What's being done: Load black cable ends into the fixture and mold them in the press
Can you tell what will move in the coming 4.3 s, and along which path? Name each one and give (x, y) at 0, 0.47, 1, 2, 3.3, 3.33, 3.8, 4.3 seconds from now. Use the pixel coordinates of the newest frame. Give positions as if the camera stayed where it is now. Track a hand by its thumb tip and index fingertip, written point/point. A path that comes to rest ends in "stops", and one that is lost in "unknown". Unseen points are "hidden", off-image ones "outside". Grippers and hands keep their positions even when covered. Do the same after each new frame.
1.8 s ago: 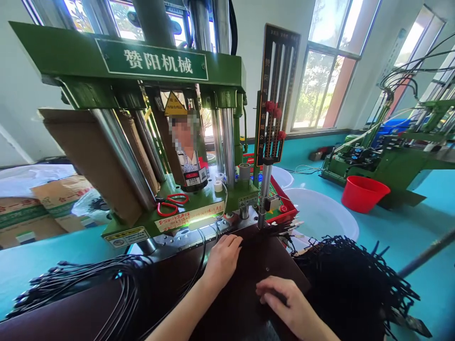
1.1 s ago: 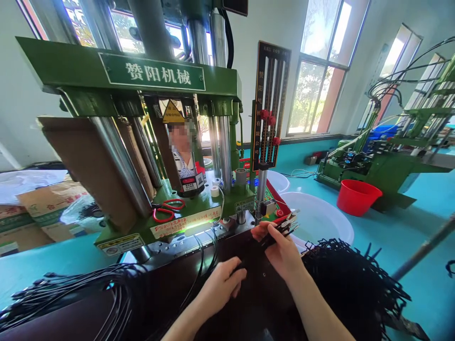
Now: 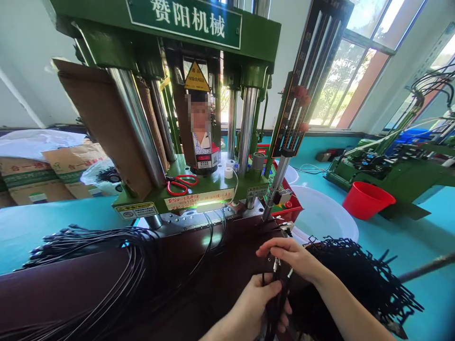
bunch of black cables with metal plugs: (274, 298) (277, 298) (105, 300) (274, 293) (257, 273) (258, 273) (258, 271) (253, 273)
left hand: (285, 280)/(285, 290) (277, 282)/(284, 282) (118, 301)/(141, 322) (278, 265)/(283, 277) (272, 265)/(267, 267) (272, 265)/(268, 266) (269, 266)/(268, 268) (265, 253)/(258, 263)
right hand: (272, 249)/(261, 248) (286, 253)/(281, 256) (313, 261)/(302, 262) (261, 256)/(245, 258) (274, 250)/(266, 245) (274, 250)/(266, 245) (270, 254)/(263, 245) (276, 253)/(269, 245)

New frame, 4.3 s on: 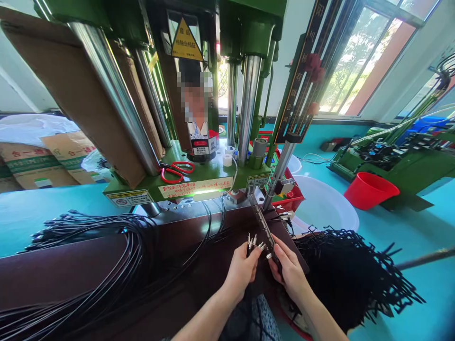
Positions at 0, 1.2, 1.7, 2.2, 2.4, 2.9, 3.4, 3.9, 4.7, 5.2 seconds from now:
bunch of black cables with metal plugs: (250, 262) (247, 266) (243, 271) (245, 279) (245, 279) (242, 281) (242, 280) (244, 284) (244, 282) (240, 281)
slotted metal fixture bar: (265, 231) (257, 238) (259, 240) (255, 243) (253, 245) (250, 247) (249, 248) (249, 252) (256, 244) (255, 249)
left hand: (263, 243)/(256, 252) (260, 246)/(254, 256) (243, 238)/(246, 250) (251, 243)/(247, 263) (250, 244)/(247, 264) (236, 244)/(237, 264) (238, 244)/(234, 266) (242, 247)/(236, 272) (179, 276)/(179, 292) (228, 247)/(222, 257)
right hand: (274, 243)/(268, 234) (267, 248)/(260, 240) (268, 249)/(260, 239) (268, 254)/(258, 244) (266, 257)/(256, 246) (266, 259)/(255, 250) (265, 258)/(255, 250) (266, 266)/(255, 253) (271, 255)/(262, 246) (272, 260)/(263, 250)

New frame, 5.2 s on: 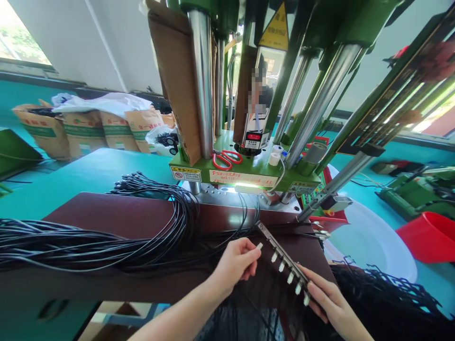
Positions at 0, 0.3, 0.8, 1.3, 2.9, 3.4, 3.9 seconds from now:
bunch of black cables with metal plugs: (267, 287) (271, 286) (270, 285) (268, 284) (274, 254) stops
bunch of black cables with molded ends: (249, 214) (249, 214) (249, 214) (249, 214) hidden (242, 194) (238, 190)
slotted metal fixture bar: (286, 260) (286, 259) (284, 259) (286, 258) (294, 247) hidden hidden
right hand: (308, 282)/(293, 265) (308, 279)/(292, 264) (306, 278)/(291, 264) (309, 281)/(293, 265) (300, 246)/(297, 247) unknown

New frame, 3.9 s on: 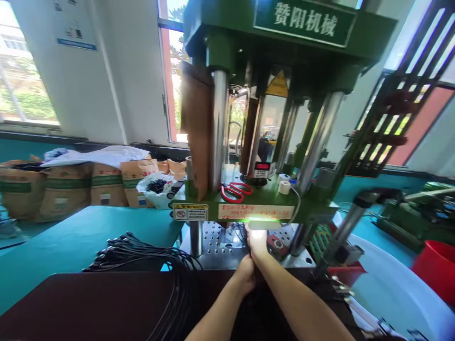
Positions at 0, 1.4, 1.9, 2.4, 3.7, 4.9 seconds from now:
bunch of black cables with metal plugs: (300, 337) (300, 337) (300, 337) (300, 337) (300, 337) (265, 272)
bunch of black cables with molded ends: (245, 246) (259, 263) (260, 257) (271, 268) hidden hidden
slotted metal fixture bar: hidden (302, 293) (302, 293) (302, 293) (329, 335) (266, 245)
slotted metal fixture bar: (240, 233) (249, 240) (254, 237) (258, 234) hidden hidden
left hand: (265, 251)/(269, 252) (266, 255)/(265, 252) (265, 248)/(264, 245) (267, 245)/(277, 251) unknown
right hand: (234, 223)/(235, 223) (277, 242)/(275, 247) unknown

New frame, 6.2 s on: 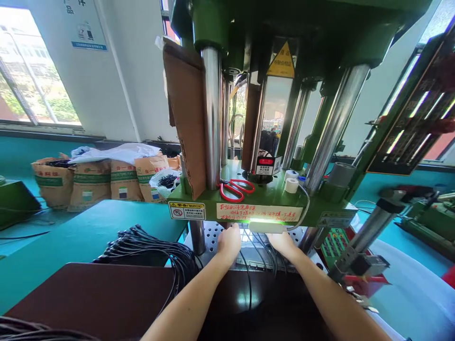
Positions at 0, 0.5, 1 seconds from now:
left hand: (235, 233)/(237, 231) (247, 229)/(246, 229) (246, 228)/(248, 227)

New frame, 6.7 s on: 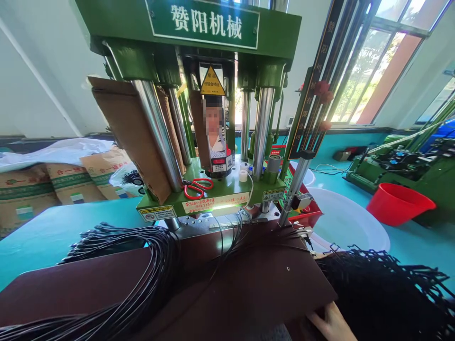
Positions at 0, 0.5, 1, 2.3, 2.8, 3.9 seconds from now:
bunch of black cables with metal plugs: (273, 234) (277, 236) (281, 233) (273, 303) (279, 309) (255, 278)
right hand: (309, 306)/(308, 294) (326, 314)/(321, 288) (325, 315)/(313, 298) (267, 310)/(247, 303) (270, 269)/(251, 263) (285, 270)/(278, 267)

